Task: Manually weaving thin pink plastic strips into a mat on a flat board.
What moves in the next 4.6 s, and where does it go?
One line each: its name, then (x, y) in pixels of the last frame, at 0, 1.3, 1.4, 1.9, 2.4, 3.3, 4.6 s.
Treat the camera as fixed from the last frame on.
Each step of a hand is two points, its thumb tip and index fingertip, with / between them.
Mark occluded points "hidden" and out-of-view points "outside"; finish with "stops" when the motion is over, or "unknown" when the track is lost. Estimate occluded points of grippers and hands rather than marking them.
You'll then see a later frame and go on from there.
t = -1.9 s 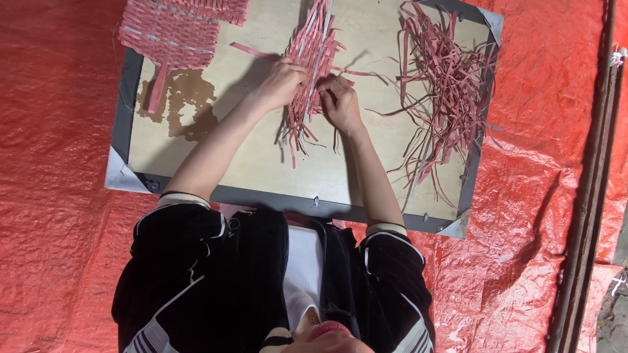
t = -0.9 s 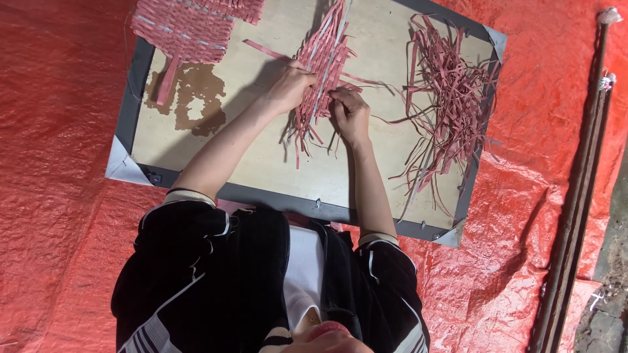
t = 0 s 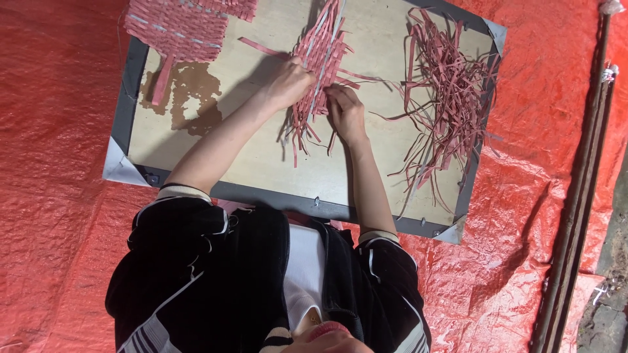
left hand: (302, 80)/(310, 81) (289, 85)/(315, 83) (291, 93)/(311, 86) (290, 89)/(308, 87) (296, 89)/(312, 91) (305, 90)/(307, 92) (302, 81)/(316, 86)
right hand: (330, 98)/(325, 89) (324, 99)/(326, 89) (325, 98)/(327, 88) (323, 99)/(321, 92) (325, 100)/(312, 89) (317, 103)/(308, 87) (338, 89)/(336, 87)

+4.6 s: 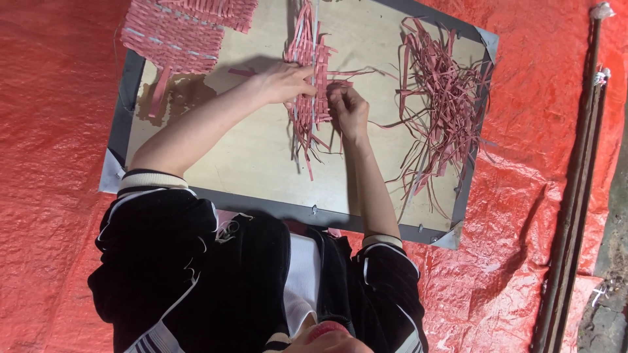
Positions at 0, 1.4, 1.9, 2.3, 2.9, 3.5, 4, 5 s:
left hand: (297, 89)/(311, 94) (293, 88)/(305, 92) (294, 91)/(309, 90) (290, 92)/(306, 91) (303, 89)/(302, 86) (306, 95)/(307, 91) (304, 95)/(304, 94) (310, 89)/(308, 90)
right hand: (333, 95)/(331, 94) (330, 98)/(322, 95) (327, 100)/(321, 95) (325, 98)/(321, 93) (322, 97)/(319, 93) (319, 99)/(318, 94) (317, 100)/(318, 95) (324, 98)/(321, 94)

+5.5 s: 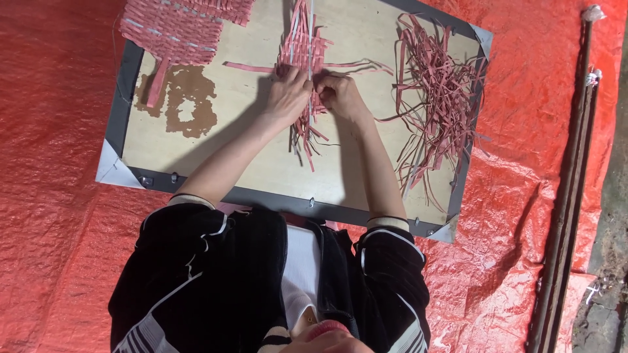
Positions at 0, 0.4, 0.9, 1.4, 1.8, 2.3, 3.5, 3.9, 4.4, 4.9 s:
left hand: (304, 87)/(306, 87) (293, 92)/(308, 80) (299, 91)/(302, 85) (303, 85)/(304, 85) (295, 84)/(298, 89) (299, 88)/(300, 84) (305, 88)/(305, 85) (304, 98)/(303, 95) stops

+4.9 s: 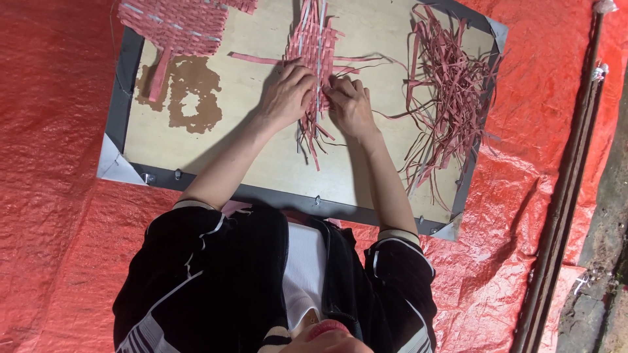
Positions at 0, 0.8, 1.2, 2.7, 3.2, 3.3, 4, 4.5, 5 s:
left hand: (312, 89)/(314, 80) (297, 79)/(302, 83) (304, 75)/(308, 72) (315, 86)/(313, 87) (313, 86)/(309, 84) (310, 88)/(307, 84) (303, 85)/(319, 77) (307, 87)/(324, 86) (310, 88)/(322, 89)
right hand: (332, 100)/(324, 89) (337, 99)/(329, 87) (330, 91)/(329, 85) (342, 87)/(342, 82) (330, 95)/(330, 94) (328, 95)/(329, 99) (336, 101)/(330, 79) (316, 116)/(329, 108) (320, 119)/(329, 116)

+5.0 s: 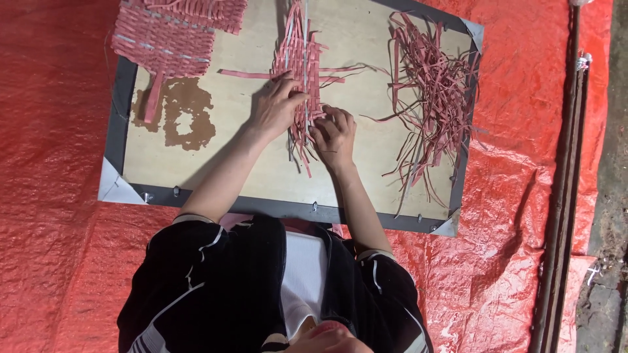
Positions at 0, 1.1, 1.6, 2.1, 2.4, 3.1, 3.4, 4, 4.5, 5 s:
partly woven pink mat with loose strip ends: (297, 75) (313, 69) (322, 71) (332, 70) (327, 73) (309, 70) (303, 70) (303, 69) (299, 68) (303, 72)
left hand: (295, 98)/(306, 97) (285, 86)/(268, 88) (298, 97)/(289, 91) (308, 105)/(304, 83) (310, 114)/(303, 86) (301, 109)/(298, 94) (299, 107)/(293, 87) (314, 116)/(281, 84) (308, 114)/(280, 79) (311, 119)/(287, 85)
right hand: (306, 126)/(315, 123) (318, 123)/(319, 118) (328, 122)/(327, 118) (348, 106)/(344, 119) (341, 106)/(337, 118) (353, 108)/(340, 106) (331, 120)/(333, 111) (329, 119)/(335, 115) (325, 117)/(326, 116) (327, 112)/(328, 120)

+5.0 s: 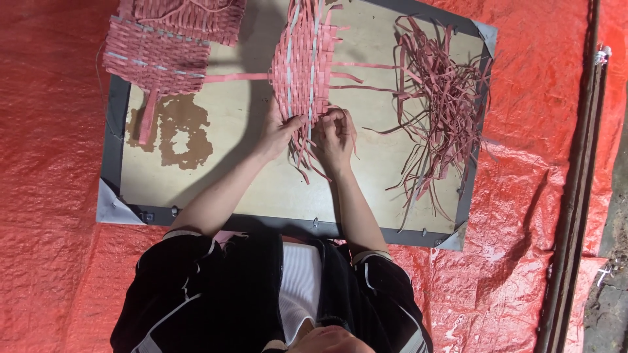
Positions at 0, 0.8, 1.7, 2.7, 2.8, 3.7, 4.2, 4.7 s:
partly woven pink mat with loose strip ends: (301, 72) (287, 66) (294, 73) (288, 72) stops
left hand: (311, 119)/(286, 84) (308, 111)/(279, 92) (316, 117)/(299, 102) (314, 115)/(298, 101) (315, 115)/(298, 102) (314, 117)/(300, 106) (315, 118)/(300, 106) (312, 114)/(296, 101)
right hand: (325, 114)/(326, 122) (315, 119)/(316, 121) (320, 118)/(322, 126) (320, 116)/(322, 123) (319, 116)/(321, 123) (315, 119)/(324, 126) (321, 116)/(327, 117) (312, 119)/(321, 112)

